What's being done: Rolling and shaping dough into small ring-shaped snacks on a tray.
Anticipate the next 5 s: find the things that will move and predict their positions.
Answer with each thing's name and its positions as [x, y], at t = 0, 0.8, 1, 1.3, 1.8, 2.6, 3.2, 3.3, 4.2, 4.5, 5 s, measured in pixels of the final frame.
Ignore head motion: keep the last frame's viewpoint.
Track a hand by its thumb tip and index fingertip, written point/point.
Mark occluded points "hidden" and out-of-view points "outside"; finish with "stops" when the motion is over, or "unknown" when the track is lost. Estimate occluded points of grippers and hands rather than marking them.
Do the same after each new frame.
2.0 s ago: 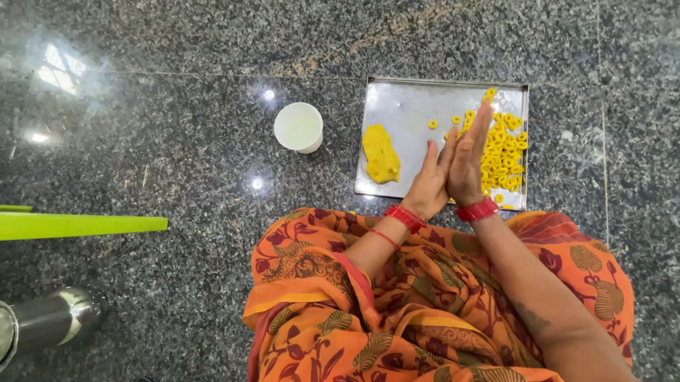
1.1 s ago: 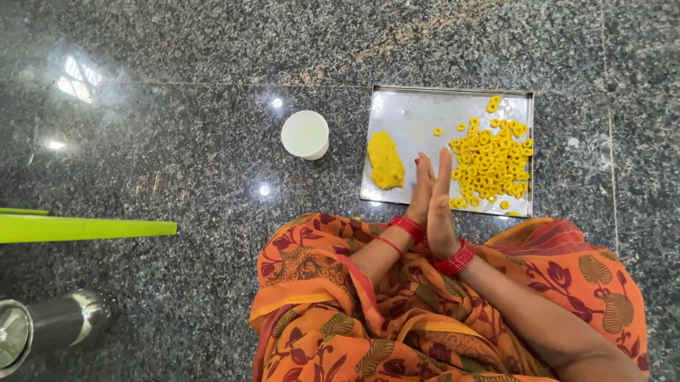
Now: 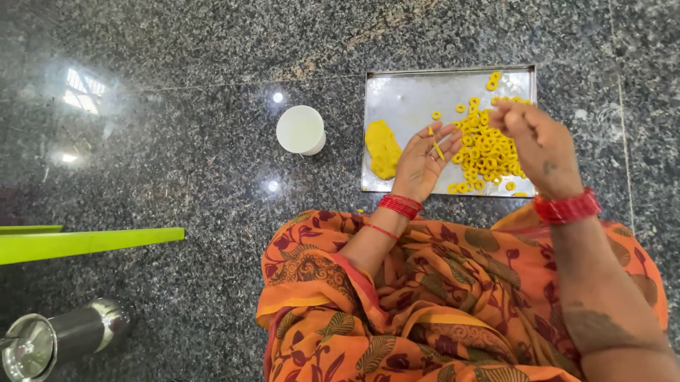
small yellow dough piece: [437, 145] [438, 147] [444, 144] [446, 138] [450, 143] [449, 138] [450, 144] [449, 144] [461, 142] [501, 119] hidden
left hand: [432, 135]/[438, 125] [430, 135]/[442, 130] [439, 137]/[449, 130] [436, 135]/[446, 128] [440, 142]/[439, 135] [440, 136]/[443, 135] [446, 143]/[448, 142] [443, 142]/[447, 144] [442, 143]/[442, 145] [409, 131]/[415, 128] [409, 131]/[409, 130]
right hand: [513, 114]/[501, 107] [449, 152]/[444, 151] [444, 154]/[440, 151] [459, 142]/[449, 137] [467, 135]/[471, 128] [457, 143]/[459, 136] [455, 143]/[457, 137] [455, 144]/[456, 135] [464, 141]/[467, 137] [507, 115]/[510, 117] [403, 176]/[408, 166]

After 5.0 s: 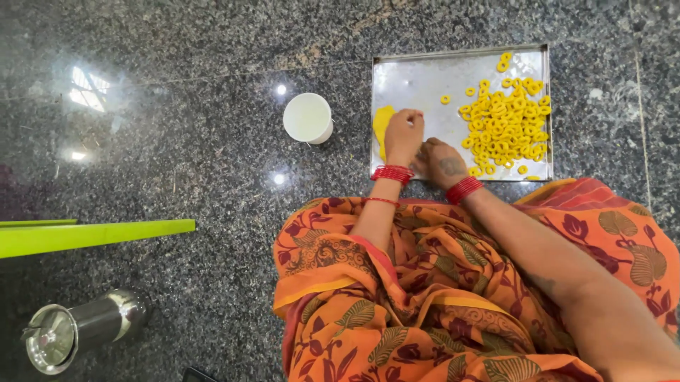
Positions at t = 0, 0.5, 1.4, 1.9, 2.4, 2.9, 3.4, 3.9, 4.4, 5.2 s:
small yellow dough piece: hidden hidden [493, 114] [481, 121] [474, 117] [473, 119] [466, 117] [469, 112] [463, 112] [464, 116]
left hand: [419, 116]/[419, 115] [409, 144]/[406, 143] [463, 124]/[464, 115] [474, 127]/[482, 112] [466, 121]/[465, 116] [464, 116]/[465, 115] [457, 108]/[457, 119] [456, 111]/[456, 107] stops
right hand: [413, 162]/[419, 152] [411, 162]/[416, 154] [495, 118]/[495, 118] [492, 122]/[480, 131] [472, 127]/[470, 106] [481, 117]/[477, 124] [479, 113]/[473, 131] [481, 115]/[476, 118] [466, 122]/[467, 109] [471, 122]/[468, 125]

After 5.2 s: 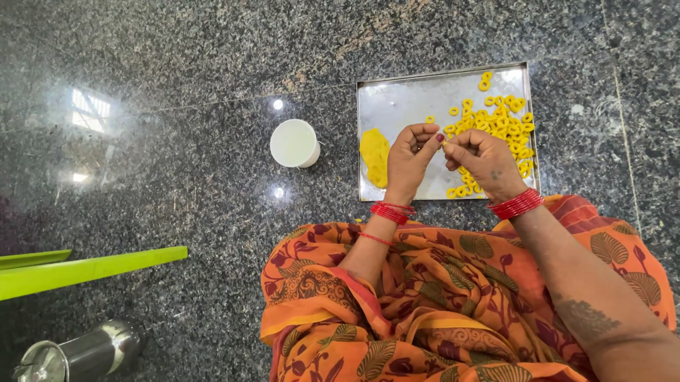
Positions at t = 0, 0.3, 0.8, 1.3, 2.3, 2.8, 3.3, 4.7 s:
small yellow dough piece: [444, 141] [429, 147] [430, 168] [437, 171] [452, 177] [428, 148] [434, 134] [443, 135]
left hand: [439, 139]/[435, 129] [398, 130]/[433, 125] [397, 131]/[440, 119] [411, 145]/[430, 125] [432, 146]/[469, 148] [415, 138]/[436, 126] [437, 138]/[440, 130] [428, 142]/[433, 133]
right hand: [450, 148]/[449, 149] [436, 154]/[438, 144] [456, 147]/[454, 120] [440, 192]/[445, 140] [499, 102]/[495, 78] [430, 157]/[435, 141] [442, 142]/[445, 137] [465, 133]/[458, 130]

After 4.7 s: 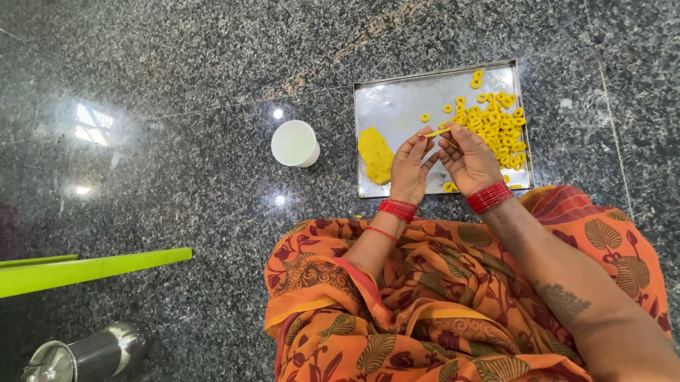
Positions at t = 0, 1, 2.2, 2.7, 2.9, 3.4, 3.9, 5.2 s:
small yellow dough piece: [437, 133] [436, 136] [479, 110] hidden hidden hidden hidden hidden
small yellow dough piece: hidden hidden hidden hidden hidden hidden [416, 164] [451, 130]
left hand: [423, 139]/[428, 131] [428, 135]/[429, 131] [406, 137]/[410, 127] [384, 122]/[385, 117] [394, 132]/[395, 129] [394, 160]/[395, 158] [393, 156]/[395, 156] [442, 145]/[443, 122]
right hand: [459, 130]/[451, 127] [445, 135]/[444, 130] [484, 111]/[485, 108] [412, 173]/[412, 166] [397, 175]/[405, 169] [400, 173]/[408, 171] [418, 164]/[415, 165] [463, 134]/[458, 137]

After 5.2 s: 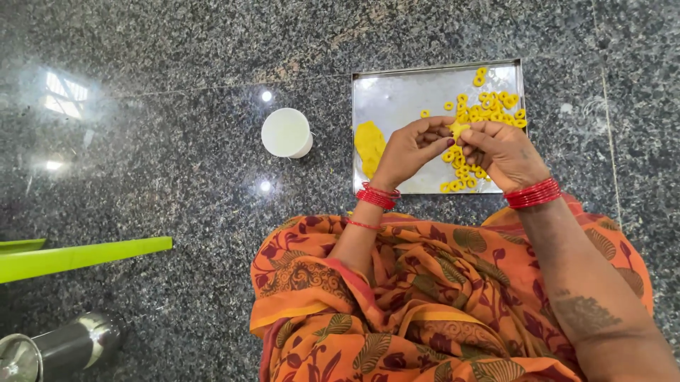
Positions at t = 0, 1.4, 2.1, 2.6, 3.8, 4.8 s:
small yellow dough piece: [459, 129] [456, 132] [457, 128] [452, 134] [440, 168] hidden
left hand: [449, 144]/[451, 121] [451, 140]/[455, 128] [444, 133]/[446, 128] [443, 135]/[445, 137] [423, 123]/[470, 113] [433, 156]/[438, 161]
right hand: [471, 134]/[465, 137] [468, 129]/[465, 142] [483, 119]/[462, 120] [460, 140]/[455, 129] [507, 131]/[506, 86] [461, 167]/[454, 122]

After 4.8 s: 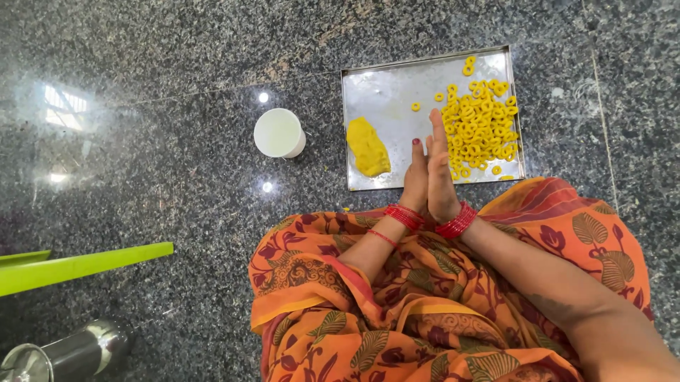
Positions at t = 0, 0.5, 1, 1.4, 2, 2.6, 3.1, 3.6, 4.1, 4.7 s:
small yellow dough piece: hidden hidden hidden hidden [452, 145] [446, 127] [440, 124] [440, 120] [438, 127] [440, 126]
left hand: [425, 147]/[431, 152] [420, 143]/[443, 131] [427, 143]/[448, 137] [422, 140]/[449, 138] [402, 125]/[450, 119] [412, 124]/[434, 114] [428, 130]/[435, 130] [417, 124]/[423, 122] [422, 120]/[427, 117] [431, 122]/[435, 121]
right hand: [447, 158]/[441, 113] [454, 124]/[474, 81] [441, 134]/[458, 95] [448, 130]/[461, 90] [483, 84]/[475, 78] [452, 125]/[453, 121] [460, 120]/[454, 118] [466, 116]/[460, 113] [455, 120]/[446, 114] [450, 129]/[452, 122]

